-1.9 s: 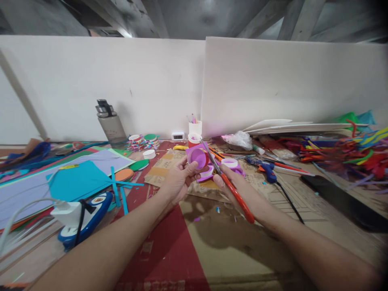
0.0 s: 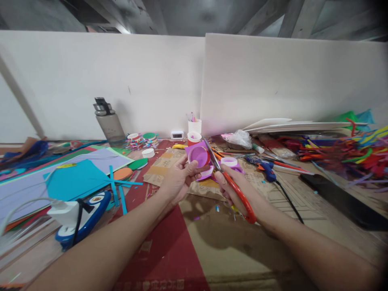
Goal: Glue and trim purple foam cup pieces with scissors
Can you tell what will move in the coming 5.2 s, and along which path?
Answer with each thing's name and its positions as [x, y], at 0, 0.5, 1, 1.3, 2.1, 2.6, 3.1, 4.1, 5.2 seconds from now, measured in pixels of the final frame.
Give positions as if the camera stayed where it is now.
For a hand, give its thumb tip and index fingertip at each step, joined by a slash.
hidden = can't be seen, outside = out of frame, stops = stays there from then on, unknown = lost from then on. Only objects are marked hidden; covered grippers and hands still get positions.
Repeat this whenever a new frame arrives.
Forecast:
left hand: [202, 162]/[196, 159] [200, 160]/[196, 155] [195, 156]/[190, 157] [194, 156]/[190, 157] [191, 153]/[190, 149] [189, 151]/[188, 147] [196, 156]/[192, 151] [204, 163]/[200, 156] [198, 157]/[196, 152]

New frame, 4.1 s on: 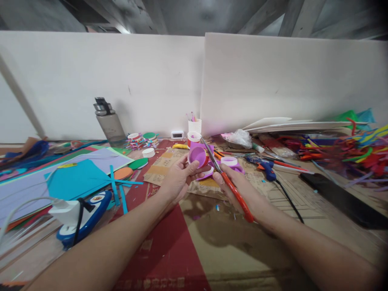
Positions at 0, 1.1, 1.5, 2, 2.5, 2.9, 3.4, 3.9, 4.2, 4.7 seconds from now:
purple foam cup piece: [198, 156] [195, 154] [193, 155] [194, 154] [188, 158] [190, 159] [193, 160] [193, 159] [195, 161] [197, 161]
left hand: [204, 162]/[201, 155] [198, 156]/[196, 151] [197, 156]/[194, 153] [194, 153]/[194, 151] [192, 152]/[189, 155] [196, 158]/[191, 156] [198, 159]/[193, 157] [198, 158]/[193, 156] stops

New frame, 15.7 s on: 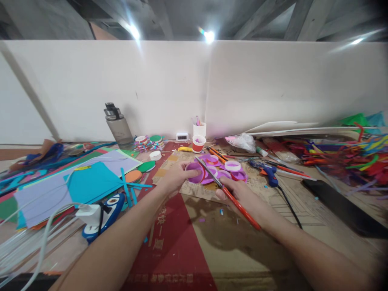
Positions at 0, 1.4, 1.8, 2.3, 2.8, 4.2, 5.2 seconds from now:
red-handled scissors: [226, 189] [207, 213] [208, 214] [208, 214] [208, 214] [208, 214] [230, 169]
purple foam cup piece: [195, 172] [179, 167] stops
purple foam piece with white ring: [209, 175] [209, 175] [209, 175] [203, 179] [192, 198] [194, 172] [170, 156]
left hand: [204, 174]/[204, 170] [178, 162]/[178, 158] [179, 162]/[182, 160] [176, 157]/[179, 156] [172, 154]/[173, 152] [199, 167]/[197, 165] [173, 153]/[168, 151]
right hand: [213, 193]/[218, 196] [214, 220]/[207, 214] [215, 185]/[207, 181] [209, 183]/[203, 182] [201, 206]/[198, 207] [207, 177]/[203, 175] [223, 175]/[220, 164]

